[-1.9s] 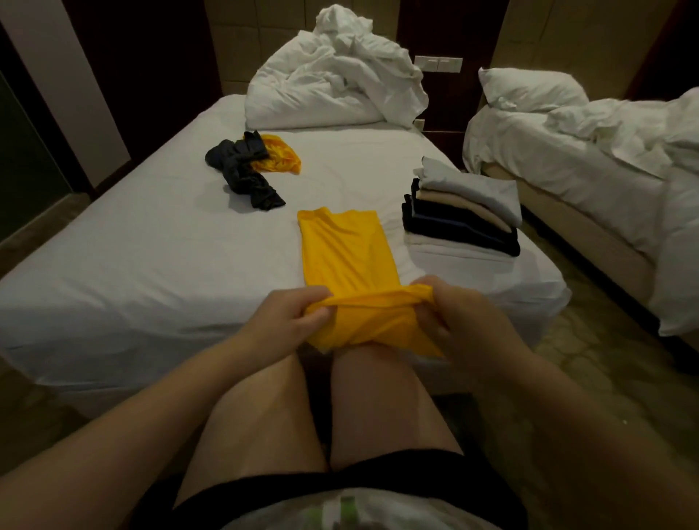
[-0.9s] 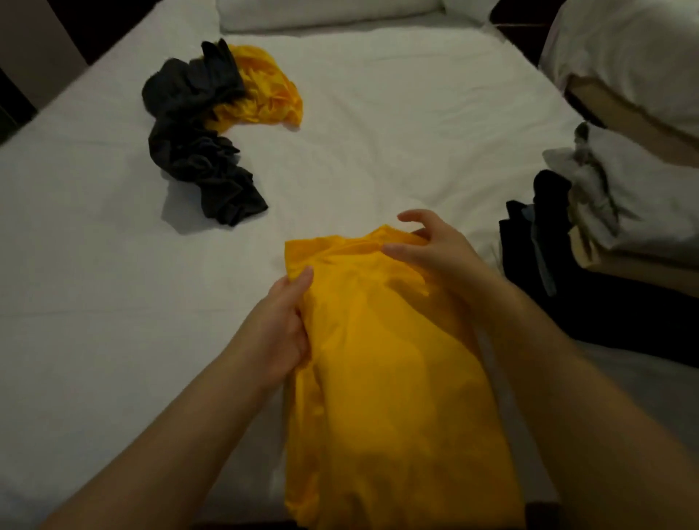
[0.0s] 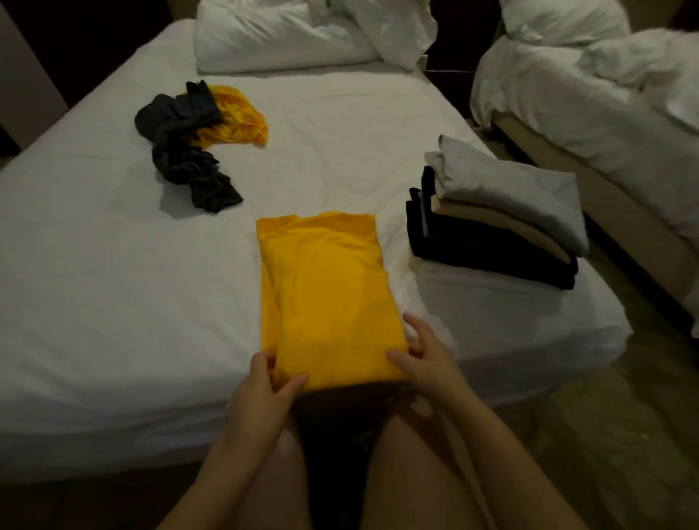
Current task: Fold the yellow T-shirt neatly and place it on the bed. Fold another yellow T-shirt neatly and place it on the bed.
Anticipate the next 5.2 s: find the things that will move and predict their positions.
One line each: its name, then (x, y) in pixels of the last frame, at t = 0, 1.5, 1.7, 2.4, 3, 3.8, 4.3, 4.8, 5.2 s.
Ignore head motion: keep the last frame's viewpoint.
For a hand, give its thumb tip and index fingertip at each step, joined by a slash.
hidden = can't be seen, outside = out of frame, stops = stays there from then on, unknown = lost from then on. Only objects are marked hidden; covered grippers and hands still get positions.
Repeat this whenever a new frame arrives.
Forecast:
yellow T-shirt: (330, 301) (325, 300) (320, 295) (327, 301) (323, 306) (499, 138) (474, 200) (508, 174) (508, 174)
left hand: (306, 376)/(280, 355) (236, 326)/(238, 271) (248, 277)/(248, 239) (301, 272)/(298, 247) (284, 284)/(262, 255) (501, 74)/(484, 45) (471, 145)/(449, 135) (353, 75)/(338, 44) (198, 112)/(181, 86)
right hand: (387, 351)/(401, 314) (395, 294)/(422, 255) (363, 276)/(404, 230) (324, 260)/(329, 232) (349, 287)/(368, 256) (580, 107)/(609, 61) (526, 173)/(537, 158) (416, 91)/(426, 55) (267, 116)/(273, 88)

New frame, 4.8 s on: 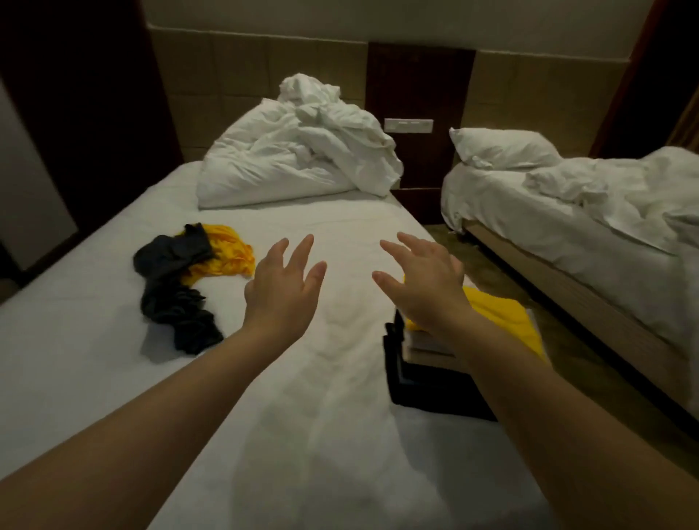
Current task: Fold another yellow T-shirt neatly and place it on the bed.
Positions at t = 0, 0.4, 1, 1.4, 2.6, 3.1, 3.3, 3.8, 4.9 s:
yellow T-shirt with chest print: (226, 252) (226, 252) (229, 249) (204, 251) (199, 453) (222, 379) (224, 386) (217, 281) outside
dark gray garment: (175, 284) (175, 284) (175, 284) (161, 281) (174, 336) stops
left hand: (318, 258)/(306, 230) (184, 279)/(172, 256) (217, 273)/(209, 251) (222, 286)/(206, 253) outside (158, 384)/(147, 377) (179, 388)/(160, 357) (211, 292)/(182, 265) outside/(43, 127)
right hand: (374, 266)/(380, 235) (248, 275)/(255, 249) (242, 269)/(252, 268) (233, 256)/(232, 266) (236, 441)/(221, 450) (224, 355)/(251, 348) (225, 358)/(269, 332) (220, 154)/(209, 141) (281, 171)/(244, 181)

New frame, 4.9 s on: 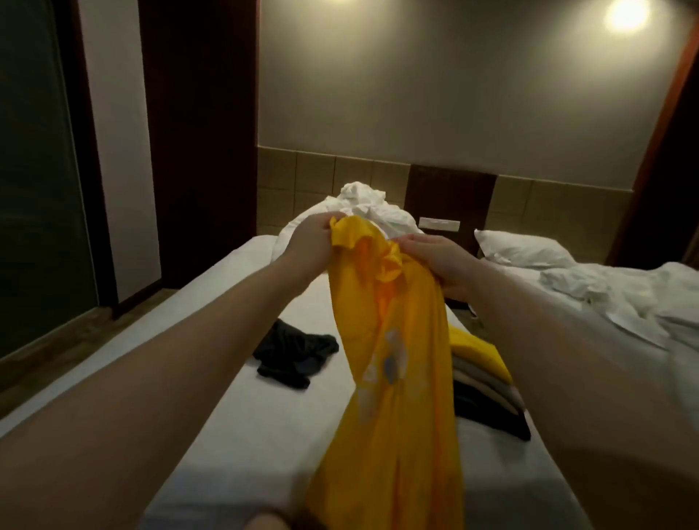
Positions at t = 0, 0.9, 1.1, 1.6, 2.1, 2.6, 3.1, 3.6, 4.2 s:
yellow T-shirt with chest print: (393, 366) (383, 450) (376, 462) (365, 479) (395, 396) (366, 411) (391, 397) (350, 431) (351, 400)
left hand: (351, 222)/(362, 234) (374, 396)/(369, 381) (347, 383)/(347, 379) (371, 331)/(364, 298) (338, 305)/(344, 322) (309, 274)/(313, 274) (271, 255)/(276, 267) (250, 283)/(269, 259) (266, 221)/(264, 221)
right hand: (393, 244)/(382, 246) (453, 253)/(444, 254) (448, 292)/(445, 291) (346, 304)/(346, 307) (463, 173)/(453, 173) (455, 218)/(453, 222) (454, 199)/(450, 206) (483, 287)/(442, 264) (437, 236)/(437, 234)

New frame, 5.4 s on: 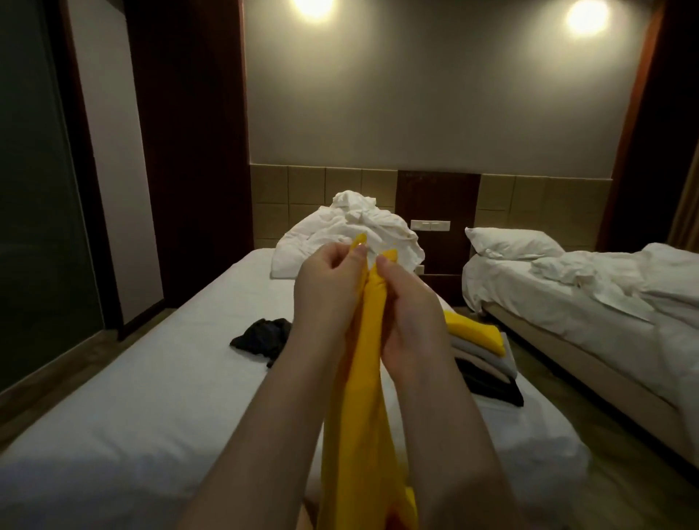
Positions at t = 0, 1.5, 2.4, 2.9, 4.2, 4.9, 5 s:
yellow T-shirt with chest print: (363, 404) (365, 393) (363, 288) (390, 296) (375, 334) (359, 189) (358, 166)
left hand: (360, 237)/(372, 254) (371, 254)/(387, 255) (357, 184)/(344, 163) (378, 186)/(379, 179) (316, 259)/(316, 262) (315, 130)/(319, 140) (323, 102)/(327, 109)
right hand: (369, 262)/(355, 265) (372, 258)/(361, 239) (348, 115)/(355, 106) (372, 133)/(377, 126) (429, 256)/(408, 250) (390, 106)/(386, 119) (401, 75)/(396, 83)

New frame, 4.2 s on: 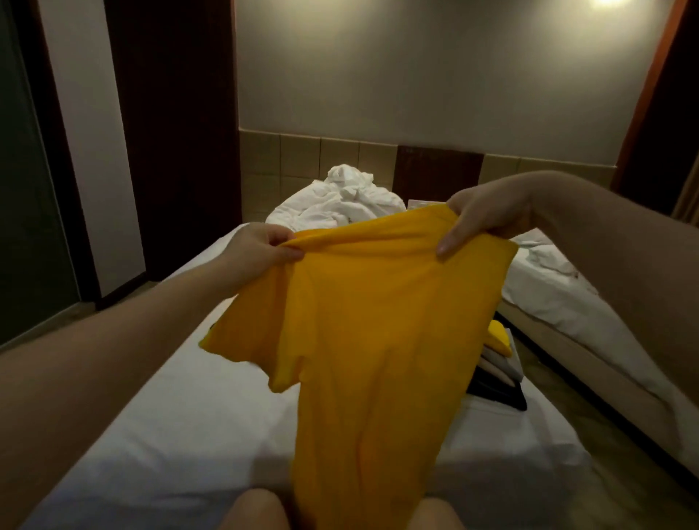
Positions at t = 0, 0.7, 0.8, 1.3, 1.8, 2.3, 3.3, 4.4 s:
yellow T-shirt with chest print: (377, 344) (359, 163) (360, 136) (366, 193) (361, 381) (354, 380) (353, 429) (360, 430)
left hand: (306, 246)/(307, 250) (311, 89)/(316, 101) (321, 53)/(326, 64) (310, 172)/(313, 181) (267, 427)/(275, 441) (275, 405)/(277, 399) (253, 469)/(243, 457) (318, 437)/(330, 409)
right hand: (459, 256)/(421, 241) (401, 64)/(395, 79) (416, 25)/(409, 35) (404, 159)/(404, 169) (387, 444)/(395, 436) (386, 450)/(403, 456) outside/(380, 523) outside

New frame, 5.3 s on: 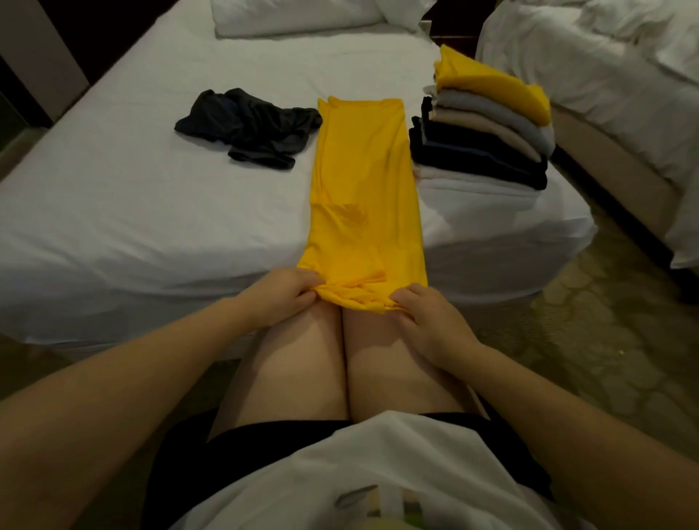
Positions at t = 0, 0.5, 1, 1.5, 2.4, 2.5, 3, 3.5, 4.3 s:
yellow T-shirt with chest print: (366, 208) (358, 214) (352, 232) (352, 270) (363, 174) (364, 181) (358, 190) (357, 191) (361, 213)
left hand: (317, 292)/(323, 285) (304, 306)/(298, 304) (293, 323)/(289, 330) (289, 353)/(261, 354) (324, 121)/(328, 126) (325, 132)/(334, 128) (314, 138)/(327, 159) (326, 146)/(332, 155) (319, 149)/(324, 141)
right hand: (389, 308)/(387, 303) (415, 306)/(402, 297) (397, 325)/(395, 323) (412, 343)/(429, 354) (405, 80)/(401, 79) (398, 94)/(391, 96) (382, 136)/(382, 139) (384, 127)/(386, 128) (381, 130)/(386, 133)

